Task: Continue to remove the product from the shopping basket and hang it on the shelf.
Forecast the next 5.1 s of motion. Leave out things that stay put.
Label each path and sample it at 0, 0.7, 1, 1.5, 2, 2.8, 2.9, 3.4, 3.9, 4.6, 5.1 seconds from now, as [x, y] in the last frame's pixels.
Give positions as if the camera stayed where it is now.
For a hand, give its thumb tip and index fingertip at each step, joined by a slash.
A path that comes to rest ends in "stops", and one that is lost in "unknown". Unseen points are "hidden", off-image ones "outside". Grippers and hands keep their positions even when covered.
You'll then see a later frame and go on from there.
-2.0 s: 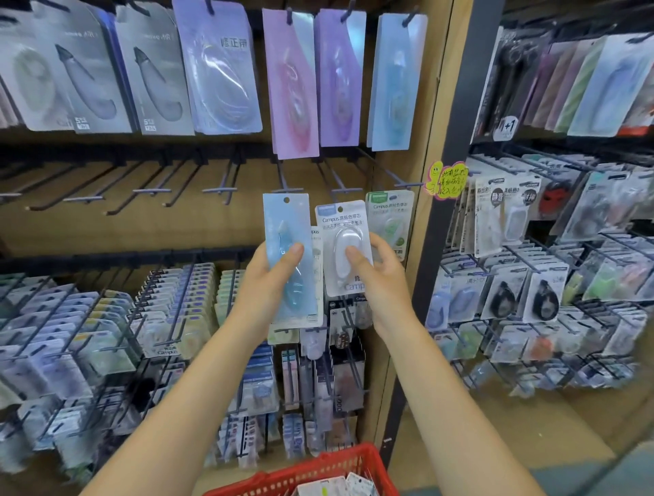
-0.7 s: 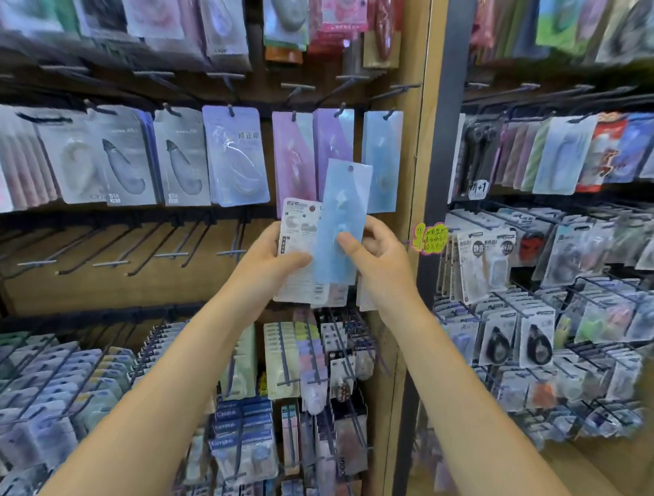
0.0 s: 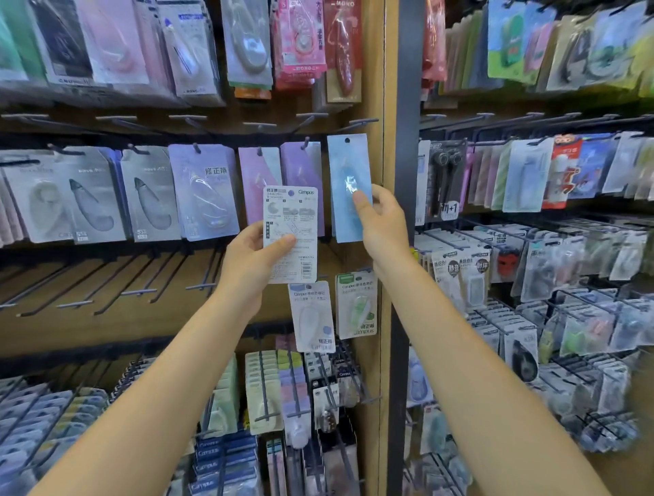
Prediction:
blue-label Campus correction tape pack: [291, 234] [295, 233] [308, 236] [293, 267] [263, 317] [314, 322] [313, 320] [310, 316] [309, 305] stops
left hand: [292, 234]/[285, 219] [298, 234]/[292, 217] [309, 239]/[300, 223] [293, 271]/[279, 250] [249, 319]/[268, 314] [305, 324]/[308, 320] [306, 322]/[309, 319] [304, 325]/[294, 294] [296, 356]/[284, 334] outside outside
right hand: [357, 189]/[358, 186] [358, 200]/[350, 211] [372, 238]/[379, 235] [312, 276]/[298, 254] [272, 322]/[287, 300] [319, 320]/[317, 320] [320, 318]/[318, 317] [316, 321]/[323, 293] [326, 358]/[331, 329] outside outside

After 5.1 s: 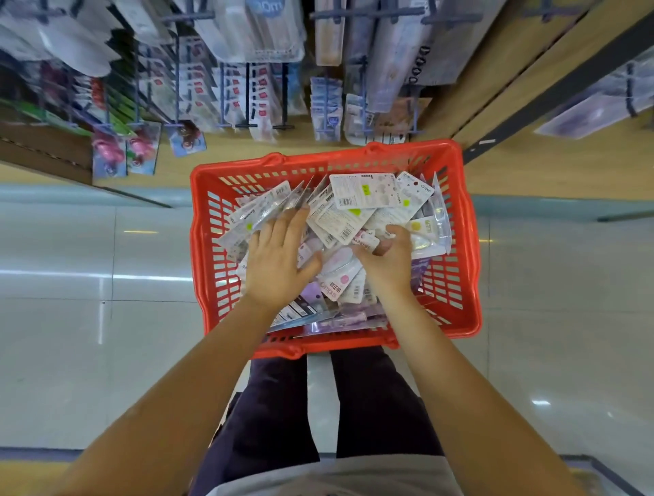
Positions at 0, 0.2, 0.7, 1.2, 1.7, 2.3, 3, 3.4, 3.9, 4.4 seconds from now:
pink-label Campus correction tape pack: [343, 270] [341, 268] [383, 258] [359, 229] [339, 228] [352, 231] [385, 220] [435, 154] hidden hidden
green-label Campus correction tape pack: hidden hidden [381, 297] [366, 268] hidden hidden hidden hidden hidden hidden
blue-label Campus correction tape pack: hidden hidden hidden [291, 204] [292, 218] [311, 217] [290, 189] [273, 151] outside hidden
blue-label Campus correction tape pack: hidden hidden hidden hidden hidden hidden [340, 191] [332, 186] [138, 176] hidden
left hand: [318, 250]/[298, 209] [314, 241]/[284, 205] [319, 216]/[297, 193] [306, 233]/[293, 208] [297, 224]/[292, 211] [328, 222]/[305, 211] [315, 200]/[314, 178] [277, 150]/[297, 142] unknown
right hand: [355, 247]/[381, 230] [341, 244]/[357, 239] [378, 255]/[397, 235] [357, 228]/[368, 209] [337, 223]/[343, 208] [352, 228]/[354, 217] [377, 212]/[376, 198] [423, 110]/[405, 137] unknown

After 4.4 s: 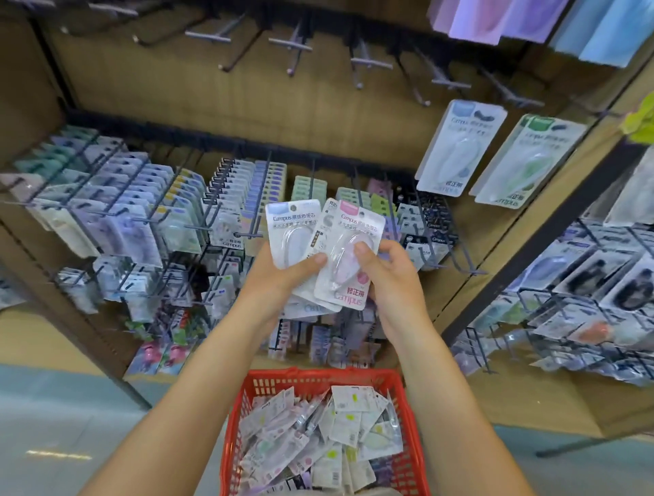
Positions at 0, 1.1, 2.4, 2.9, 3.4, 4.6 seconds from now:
pink-label Campus correction tape pack: [349, 255] [415, 150] [420, 124] stops
green-label Campus correction tape pack: [323, 251] [368, 174] [376, 209] [408, 205] [464, 184] [555, 169]
blue-label Campus correction tape pack: [293, 243] [306, 155] [329, 205] [341, 193] [352, 186] [460, 190]
blue-label Campus correction tape pack: [301, 308] [321, 240] [350, 269] [352, 261] [361, 252] [459, 251]
left hand: [329, 263]/[317, 233] [347, 178]/[332, 148] [367, 205]/[366, 179] [377, 192]/[369, 173] [372, 181]/[370, 162] [477, 190]/[469, 169]
right hand: [356, 243]/[360, 246] [428, 134]/[428, 125] [379, 209]/[387, 177] [399, 210]/[403, 201] [456, 188]/[466, 173] [529, 184]/[521, 192]

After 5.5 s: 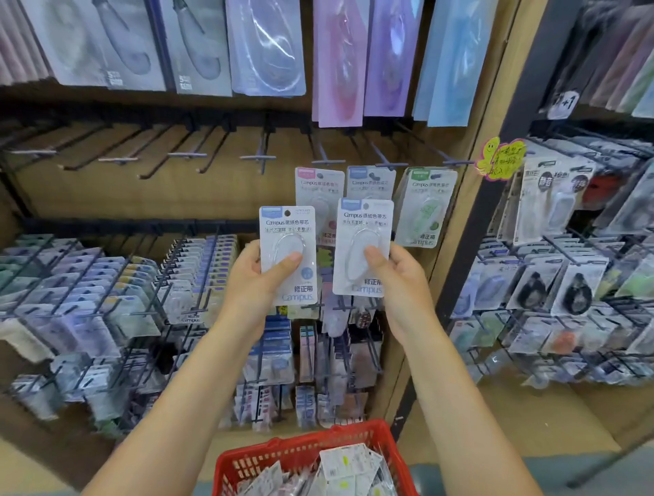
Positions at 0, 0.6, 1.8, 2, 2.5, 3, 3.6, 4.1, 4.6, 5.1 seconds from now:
blue-label Campus correction tape pack: [288, 255] [312, 233] [364, 221] [363, 219] [361, 212] stops
blue-label Campus correction tape pack: [363, 248] [375, 219] hidden hidden hidden hidden hidden hidden hidden hidden
left hand: [296, 254]/[288, 239] [320, 232]/[312, 218] [368, 228]/[364, 216] [367, 224]/[365, 212] [362, 219]/[352, 179] [356, 219]/[349, 181] [320, 352]/[318, 328] outside/[298, 472] outside/[293, 472] outside/[301, 484]
right hand: [367, 248]/[362, 239] [382, 214]/[376, 207] [385, 223]/[382, 226] [385, 220]/[382, 225] [384, 219]/[399, 187] [379, 212]/[390, 176] [350, 370]/[351, 362] outside/[346, 475] [329, 491]/[350, 487] outside

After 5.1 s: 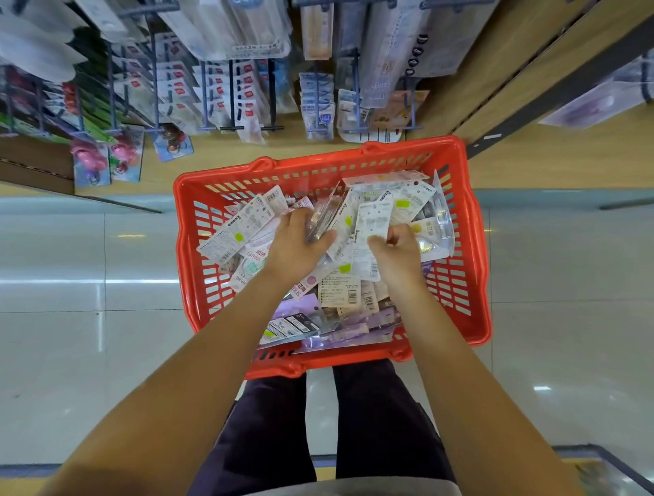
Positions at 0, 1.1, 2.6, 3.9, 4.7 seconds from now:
left hand: [334, 234]/[314, 215] [316, 228]/[312, 184] unknown
right hand: [372, 240]/[381, 238] [345, 189]/[329, 202] unknown

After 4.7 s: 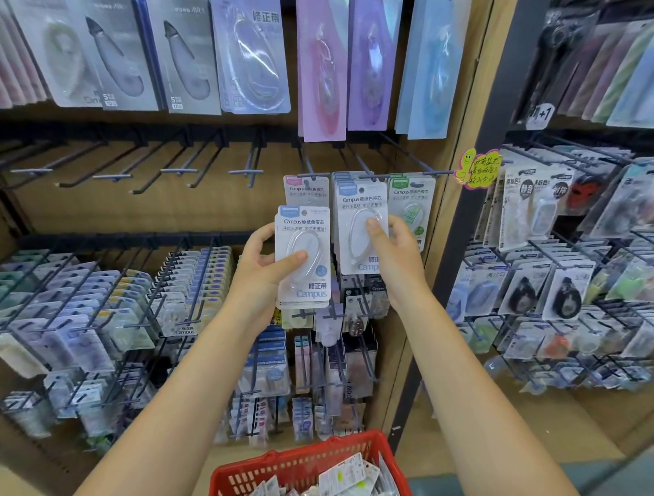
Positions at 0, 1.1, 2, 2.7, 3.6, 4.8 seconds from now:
blue-label Campus correction tape pack: [304, 255] [312, 245] [372, 238] [361, 220] [352, 212] hidden
blue-label Campus correction tape pack: [363, 227] [364, 196] [364, 196] hidden hidden hidden
blue-label Campus pack with yellow sticker: [302, 306] [304, 295] [311, 253] [313, 250] [319, 252] [357, 227]
left hand: [303, 255]/[288, 226] [311, 245]/[309, 234] [311, 254]/[311, 236] [313, 250]/[312, 232] [332, 249]/[314, 233] [350, 236]/[350, 236]
right hand: [372, 218]/[368, 216] [359, 224]/[364, 245] [371, 252]/[373, 241] [360, 232]/[361, 244] [336, 267]/[329, 252] [364, 235]/[359, 226]

